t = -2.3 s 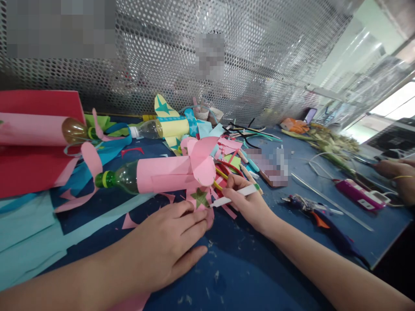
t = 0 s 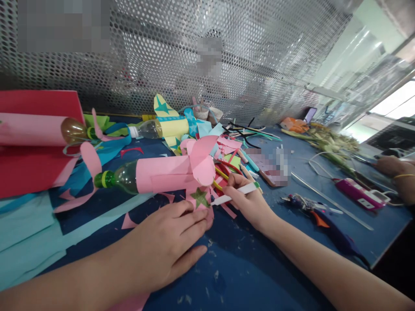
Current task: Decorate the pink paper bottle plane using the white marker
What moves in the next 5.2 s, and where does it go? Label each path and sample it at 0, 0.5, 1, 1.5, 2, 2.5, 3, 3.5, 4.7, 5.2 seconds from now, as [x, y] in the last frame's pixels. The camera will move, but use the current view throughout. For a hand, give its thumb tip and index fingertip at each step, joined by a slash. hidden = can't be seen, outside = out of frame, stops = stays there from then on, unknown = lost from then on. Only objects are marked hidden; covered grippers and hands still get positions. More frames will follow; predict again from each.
white marker with green end: [236, 194] [236, 194] [250, 180] [258, 177] [253, 182] [257, 182] [258, 183] [254, 183] [255, 182] [240, 187]
wide pink paper strip: [132, 303] [132, 303] [132, 303] [132, 303] [132, 303] [132, 303] outside [161, 230] [178, 226] [178, 226]
left hand: [207, 245]/[216, 223] [209, 246]/[218, 223] [206, 248]/[218, 225] [172, 171]/[173, 168] [151, 152]/[164, 182] [187, 204]/[187, 214] [85, 296]/[138, 272] [168, 211]/[167, 216] [182, 187]/[180, 150] [194, 161]/[197, 160]
right hand: [223, 189]/[233, 194] [218, 188]/[231, 195] [241, 167]/[250, 183] [251, 162]/[252, 178] [243, 165]/[247, 183] [242, 168]/[249, 185] [242, 170]/[249, 187] [241, 167]/[246, 186] [241, 165]/[239, 172] [218, 174]/[226, 180]

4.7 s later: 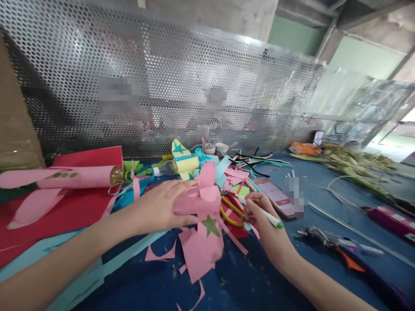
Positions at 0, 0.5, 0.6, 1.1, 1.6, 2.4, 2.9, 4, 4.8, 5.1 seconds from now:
white marker with green end: [262, 213] [245, 219] [239, 212] [237, 217] [237, 218] [239, 220] [236, 221] [239, 220] stops
pink paper bottle plane with green star: [189, 204] [186, 212] [185, 213] [184, 214] [184, 215] [183, 214] stops
left hand: [197, 218]/[195, 184] [207, 195]/[209, 193] [206, 196]/[208, 197] [206, 200]/[208, 197] [204, 202]/[208, 199] [204, 206]/[209, 200] [202, 205]/[208, 197] [183, 185]/[190, 182] [161, 205]/[164, 200] [151, 214]/[161, 202]
right hand: [247, 198]/[247, 204] [225, 207]/[232, 212] [221, 204]/[231, 210] [222, 207]/[231, 213] [221, 208]/[229, 215] [222, 208]/[228, 216] [228, 209]/[230, 220] [233, 206]/[233, 219] [235, 206]/[233, 221] [237, 205]/[234, 221]

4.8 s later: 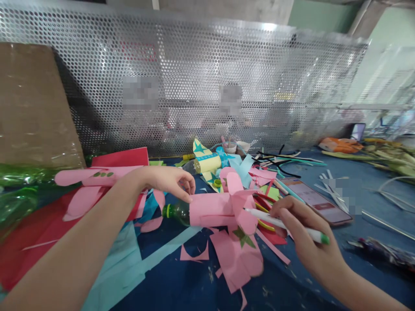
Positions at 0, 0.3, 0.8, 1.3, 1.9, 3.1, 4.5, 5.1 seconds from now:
white marker with green end: [285, 225] [286, 224] [288, 227] [281, 219] [276, 217] [287, 213] [276, 216] [286, 217]
left hand: [191, 203]/[192, 198] [183, 212]/[189, 200] [181, 216]/[190, 201] [229, 188]/[229, 177] [242, 191]/[231, 202] [240, 188]/[223, 200] stops
right hand: [277, 208]/[273, 223] [279, 207]/[275, 224] [279, 209]/[274, 224] [270, 208]/[271, 216] [266, 210]/[273, 218] [278, 206]/[289, 216] [269, 209]/[277, 218] [276, 211]/[286, 218]

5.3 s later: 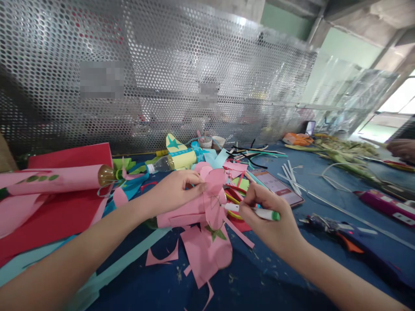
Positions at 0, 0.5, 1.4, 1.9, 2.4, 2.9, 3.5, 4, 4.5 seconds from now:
white marker with green end: [251, 211] [249, 212] [243, 208] [244, 204] stops
right hand: [245, 205]/[252, 213] [242, 205]/[249, 215] [233, 199]/[240, 208] [235, 197]/[242, 205] [235, 197]/[242, 206] [235, 197]/[242, 206] [234, 196]/[243, 206] stops

